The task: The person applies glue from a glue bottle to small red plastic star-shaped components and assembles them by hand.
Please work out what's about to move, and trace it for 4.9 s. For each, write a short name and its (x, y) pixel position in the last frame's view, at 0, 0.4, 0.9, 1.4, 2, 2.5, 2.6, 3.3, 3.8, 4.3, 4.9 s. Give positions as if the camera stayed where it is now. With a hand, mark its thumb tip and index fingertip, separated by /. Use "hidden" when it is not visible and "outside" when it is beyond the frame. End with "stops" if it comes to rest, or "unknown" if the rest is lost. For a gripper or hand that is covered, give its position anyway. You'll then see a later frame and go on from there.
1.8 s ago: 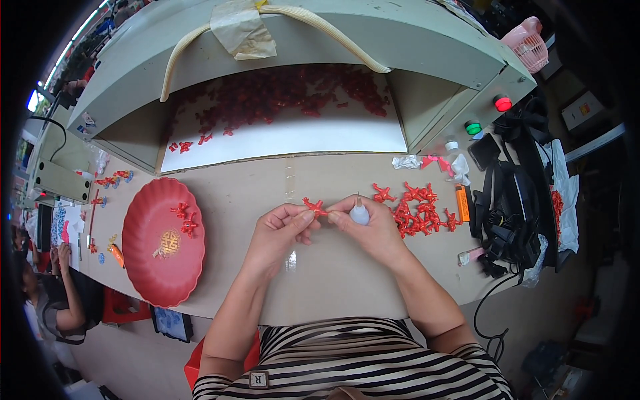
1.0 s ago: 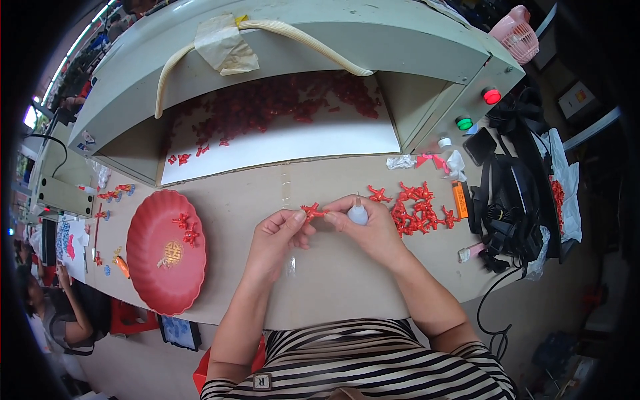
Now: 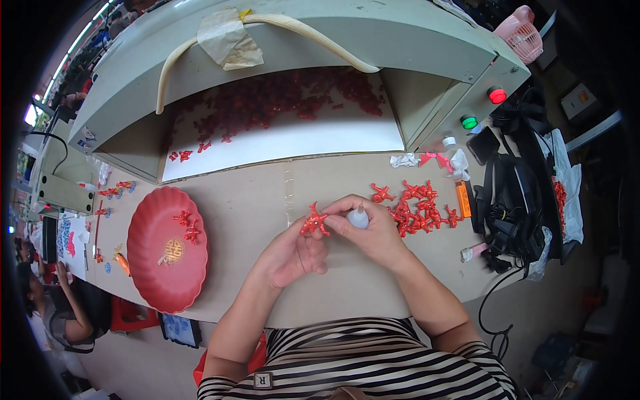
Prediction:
small translucent glue bottle: (358, 218) (361, 217) (360, 219) (360, 220) (364, 216) (438, 184) (446, 185) (392, 228) (361, 215) (355, 207) (366, 200)
red star-shaped plastic figure: (315, 220) (319, 217) (316, 211) (316, 211) (323, 222) (346, 231) (366, 223) hidden hidden hidden hidden
red star-shaped plastic figure: hidden hidden hidden hidden hidden hidden hidden hidden hidden (269, 136) (304, 200)
left hand: (306, 213)/(314, 236) (305, 211)/(325, 221) (316, 219)/(318, 203) (315, 217)/(319, 204) (319, 225)/(326, 217) (345, 234)/(343, 220) (362, 234)/(359, 210) (420, 244)/(420, 192) (280, 143)/(271, 121) (277, 141)/(273, 130) (305, 209)/(306, 193)
right hand: (332, 222)/(329, 214) (334, 222)/(330, 213) (335, 221)/(334, 213) (335, 221)/(334, 213) (339, 216)/(336, 210) (429, 164)/(418, 151) (445, 164)/(432, 150) (365, 236)/(367, 198) (342, 216)/(350, 194) (341, 220)/(351, 204) (365, 203)/(368, 196)

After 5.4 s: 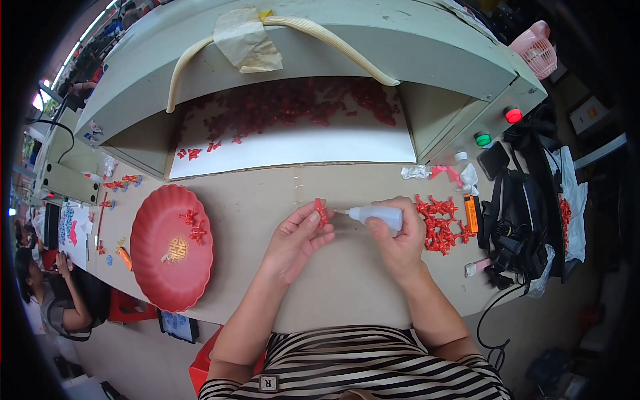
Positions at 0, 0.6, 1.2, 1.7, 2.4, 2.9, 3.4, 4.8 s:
right hand: (368, 221)/(380, 209) (356, 229)/(372, 213) (355, 228)/(370, 214) (355, 229)/(370, 213) (355, 227)/(370, 212) (353, 230)/(369, 214) stops

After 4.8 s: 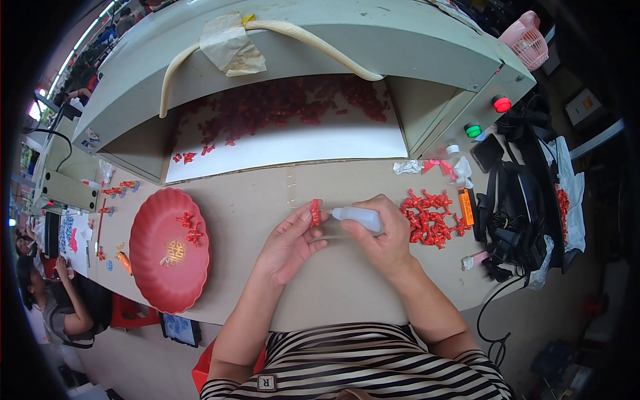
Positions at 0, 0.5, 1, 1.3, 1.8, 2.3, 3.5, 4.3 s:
small translucent glue bottle: (358, 218) (381, 180) (287, 140) (237, 143) (264, 140) (349, 186) (369, 226) (366, 224)
red star-shaped plastic figure: (315, 213) (303, 206) (304, 212) (304, 219) (319, 207) (306, 198) (325, 219) (325, 219)
left hand: (307, 215)/(319, 203) (296, 212)/(308, 199) (293, 219)/(313, 201) (296, 225)/(317, 206) (306, 213)/(328, 197) (298, 207)/(309, 191) (321, 227)/(325, 215) (323, 228)/(324, 217)
right hand: (343, 227)/(359, 212) (369, 188)/(381, 180) (275, 155)/(278, 153) (241, 148)/(241, 136) (263, 145)/(258, 134) (331, 194)/(327, 190) (341, 231)/(345, 219) (338, 232)/(341, 219)

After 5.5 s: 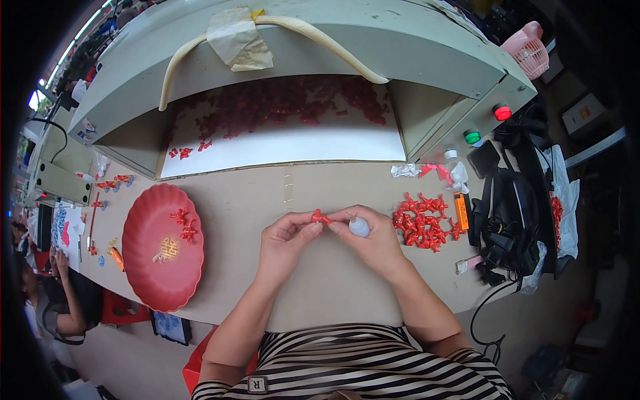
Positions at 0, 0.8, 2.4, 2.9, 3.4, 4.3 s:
small translucent glue bottle: (358, 226) (357, 226) (358, 224) (360, 218) (357, 223) (363, 214)
left hand: (318, 227)/(318, 217) (318, 228)/(318, 218) (316, 227)/(318, 219) (308, 217)/(311, 206) (303, 216)/(314, 209) (313, 224)/(321, 221)

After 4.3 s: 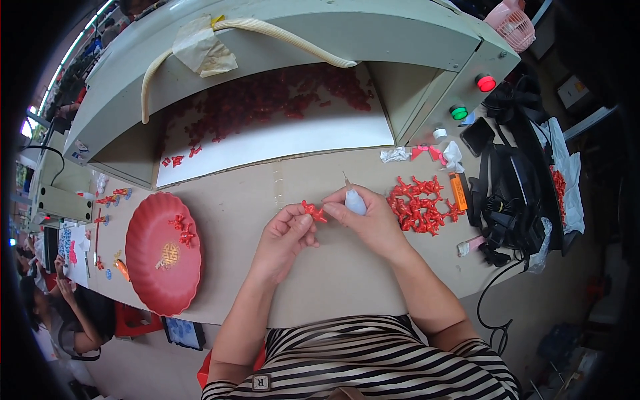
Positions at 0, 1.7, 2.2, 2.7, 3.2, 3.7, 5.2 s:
red star-shaped plastic figure: (313, 212) (310, 213) (310, 212) (310, 212) (309, 211) (314, 208) (298, 209)

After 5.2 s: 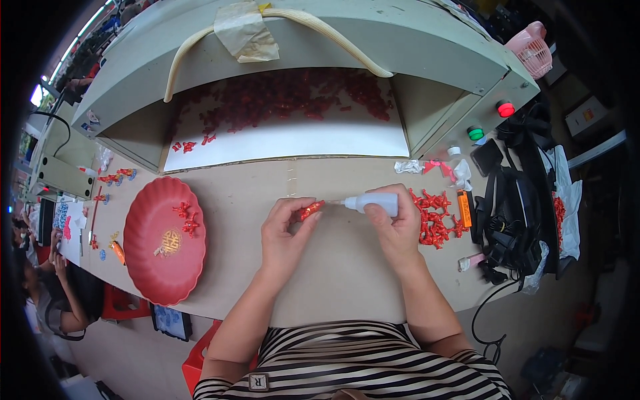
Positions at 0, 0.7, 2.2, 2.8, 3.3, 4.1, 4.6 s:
right hand: (365, 209)/(375, 199) (353, 216)/(366, 205) stops

